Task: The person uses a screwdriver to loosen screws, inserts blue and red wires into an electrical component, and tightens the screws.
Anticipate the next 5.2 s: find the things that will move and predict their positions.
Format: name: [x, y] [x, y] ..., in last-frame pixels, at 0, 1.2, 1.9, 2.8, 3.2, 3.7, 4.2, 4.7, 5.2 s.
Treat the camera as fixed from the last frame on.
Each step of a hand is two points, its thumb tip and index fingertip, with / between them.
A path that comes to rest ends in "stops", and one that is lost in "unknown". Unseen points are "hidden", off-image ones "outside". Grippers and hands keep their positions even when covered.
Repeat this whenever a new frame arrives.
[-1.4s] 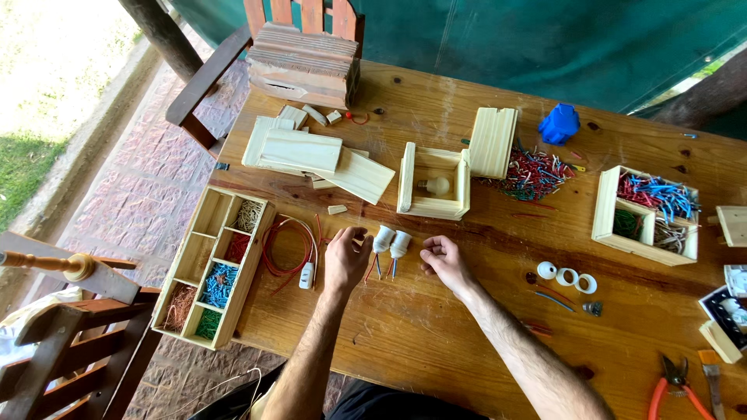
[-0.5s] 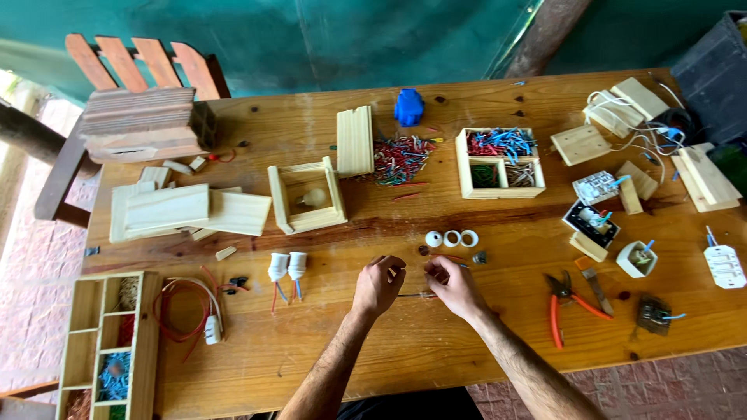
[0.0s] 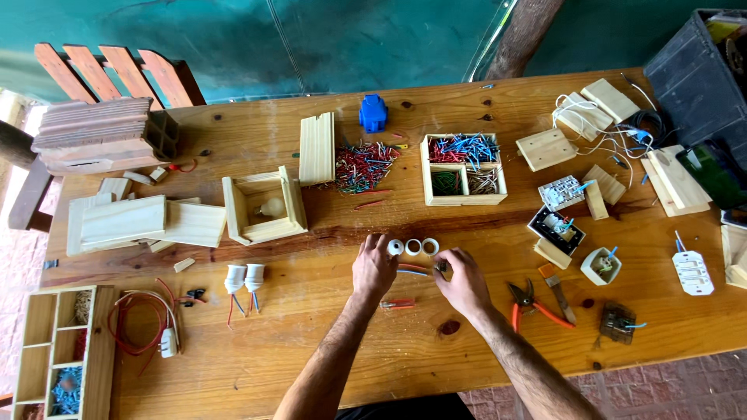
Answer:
small black and metal lamp socket core: [441, 266] [443, 265] [392, 288] [333, 313] [325, 308] [323, 296] [309, 305] [299, 320] [298, 329]
red-handled screwdriver: [389, 304] [389, 304] [389, 304] [395, 303] [388, 340] [384, 302] [370, 304] [361, 324] [357, 331]
white dome-shaped socket cap: [396, 247] [361, 255] stops
left hand: [396, 259]/[394, 236] [363, 260]/[362, 248] [399, 299]/[395, 277] [342, 318]/[339, 305] [331, 316]/[328, 306] [328, 304]/[326, 294] [316, 311]/[313, 301] [308, 327]/[302, 319] [306, 335]/[301, 326]
right hand: [433, 271]/[435, 260] [437, 267]/[441, 251] [400, 295]/[390, 278] [416, 309]/[414, 300] [386, 327]/[384, 307] [372, 308]/[376, 290] [370, 316]/[363, 302] [365, 330]/[354, 319] [360, 337]/[350, 327]

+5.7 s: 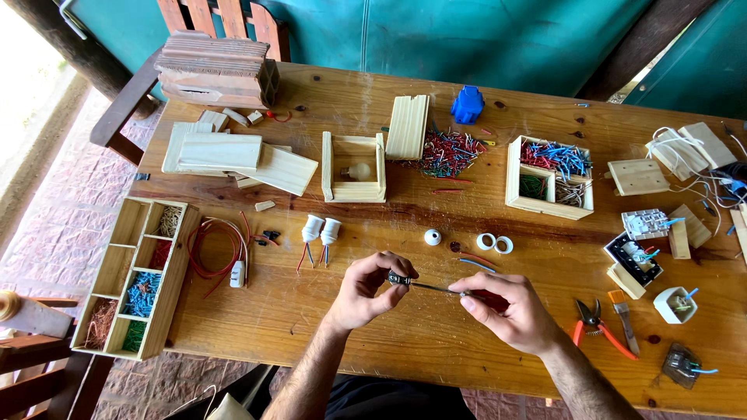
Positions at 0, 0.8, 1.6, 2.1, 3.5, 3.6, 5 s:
small black and metal lamp socket core: [398, 278] [397, 282] [395, 281] [396, 281] [412, 288] [412, 290] [412, 303]
red-handled screwdriver: [463, 294] [461, 296] [459, 296] [460, 291] [475, 307] [474, 308] [476, 322]
left hand: [407, 286]/[403, 277] [407, 290]/[402, 283] [406, 290]/[402, 285] [406, 290]/[403, 283] [422, 299]/[419, 290] [421, 301]/[419, 292] [419, 315]/[423, 306]
right hand: [465, 300]/[452, 292] [457, 304]/[449, 293] [450, 297]/[462, 309] [448, 302]/[459, 299] [472, 314]/[469, 302] [472, 315]/[470, 304] [469, 317]/[465, 324]

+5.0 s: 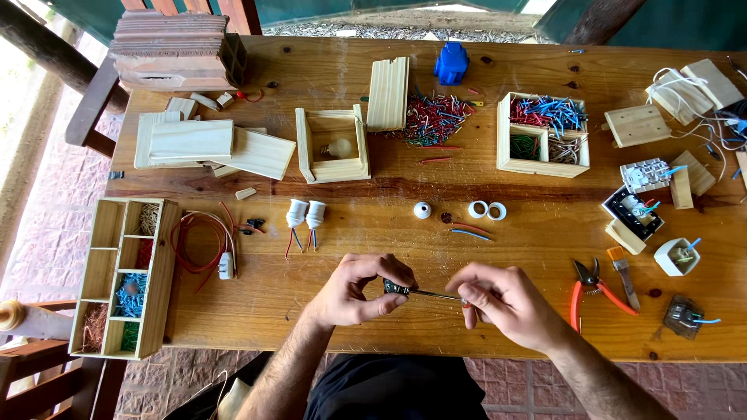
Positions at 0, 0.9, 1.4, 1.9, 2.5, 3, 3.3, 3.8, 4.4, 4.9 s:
small black and metal lamp socket core: [396, 287] [385, 286] [385, 289] [384, 286] [383, 285] [376, 284] [372, 284] [370, 281] [372, 280] [379, 284]
red-handled screwdriver: [465, 300] [453, 300] [450, 306] [453, 299] [450, 300] [443, 297] [441, 297] [439, 295] [437, 300] [444, 302]
left hand: [404, 299]/[408, 288] [395, 299]/[397, 287] [395, 301]/[399, 291] [394, 298]/[397, 287] [394, 297]/[396, 285] [387, 296]/[391, 284] [384, 296]/[386, 283] [379, 292]/[382, 281] [380, 293]/[384, 280] [388, 297]/[392, 285]
right hand: [458, 295]/[455, 301] [449, 291]/[447, 322] [444, 296]/[446, 328] [438, 310]/[452, 307] [440, 292]/[458, 319] [433, 295]/[447, 324] [422, 312]/[445, 303] [428, 303]/[445, 294] [431, 291]/[435, 316] [435, 293]/[444, 323]

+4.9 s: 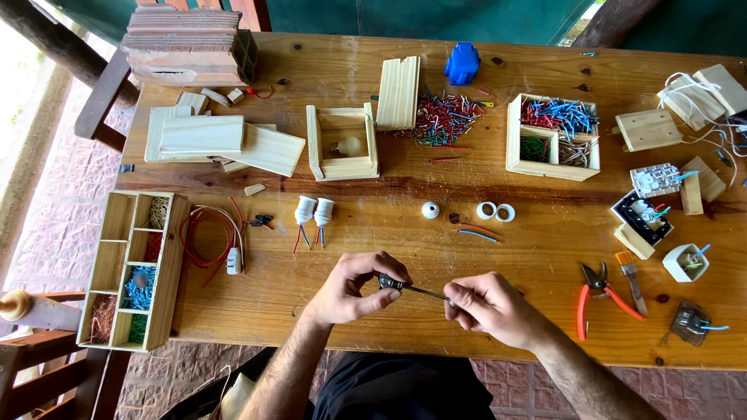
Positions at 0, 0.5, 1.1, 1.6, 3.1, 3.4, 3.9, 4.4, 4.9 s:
small black and metal lamp socket core: [390, 281] [398, 283] [399, 287] [388, 279] [385, 280] [381, 281] [378, 279] [376, 276] [374, 267]
red-handled screwdriver: [453, 301] [468, 303] [462, 308] [455, 303] [448, 300] [444, 300] [438, 299] [436, 290] [432, 275]
left hand: [399, 294]/[402, 283] [407, 295]/[411, 284] [406, 299]/[410, 287] [395, 291]/[395, 279] [393, 292]/[395, 284] [389, 292]/[390, 284] [386, 288]/[388, 280] [384, 287]/[385, 279] [384, 278]/[384, 265]
right hand: [445, 292]/[453, 322] [450, 301]/[457, 321] [447, 298]/[454, 327] [444, 312]/[448, 303] [435, 313]/[451, 310] [438, 293]/[444, 324] [435, 288]/[442, 325] [434, 281]/[438, 311] [433, 273]/[438, 291]

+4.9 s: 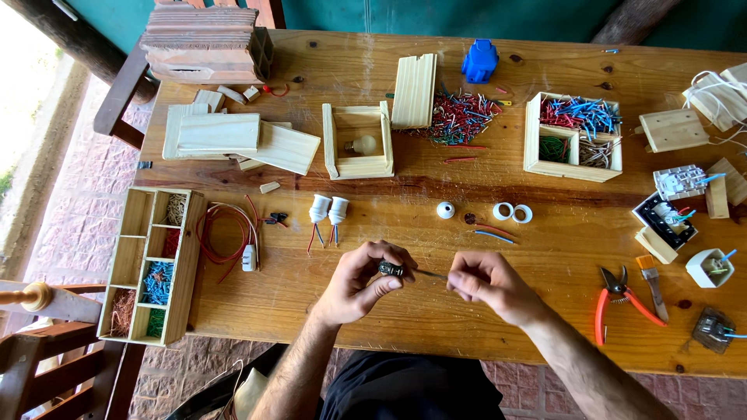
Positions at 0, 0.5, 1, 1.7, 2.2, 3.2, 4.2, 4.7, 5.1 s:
small black and metal lamp socket core: [391, 268] [391, 268] [402, 266] [423, 258] [423, 252] [417, 267] [413, 264] [419, 273] [418, 279]
red-handled screwdriver: [455, 280] [461, 252] stops
short blue wire: [495, 236] [495, 236] [495, 236] [500, 234] [500, 223] [488, 254] [488, 262] [504, 288] [508, 307]
left hand: [400, 279]/[400, 267] [402, 280]/[404, 267] [410, 274]/[412, 262] [431, 265]/[429, 255] [430, 260]/[428, 250] [426, 274]/[425, 261] [411, 278]/[428, 259] [433, 282]/[415, 266] [443, 286]/[424, 271]
right hand: [449, 275]/[453, 293] [453, 258]/[459, 251] [456, 261]/[466, 246] [494, 244]/[496, 239] [487, 240]/[481, 234] [469, 252]/[468, 246] [465, 258]/[468, 257] [474, 277]/[466, 273] [475, 297]/[470, 286]

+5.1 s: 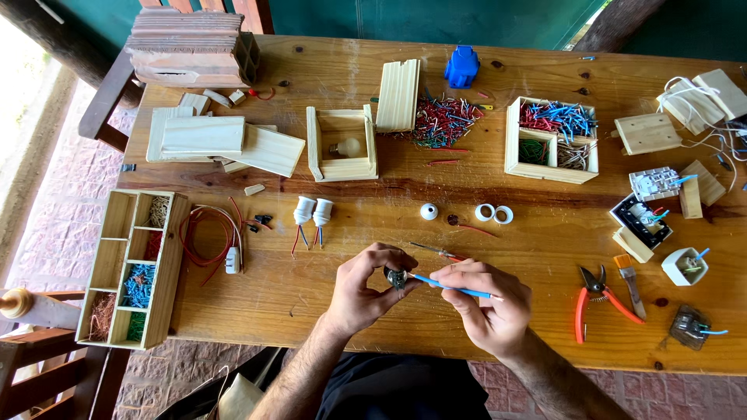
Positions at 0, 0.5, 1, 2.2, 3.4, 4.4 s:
small black and metal lamp socket core: [396, 276] [395, 279] [393, 281] [398, 266] [392, 261] [375, 254]
short blue wire: [453, 287] [442, 291] [434, 293] [433, 248] [438, 246] [391, 255]
left hand: [420, 283]/[401, 268] [418, 283]/[400, 272] [414, 280]/[405, 268] [419, 285]/[402, 259] [409, 273]/[402, 253] [384, 262]/[382, 250]
right hand: [449, 291]/[445, 281] [438, 297]/[434, 286] [429, 301]/[426, 288] [414, 271]/[417, 252] [415, 254]/[410, 252] [447, 266]/[443, 257]

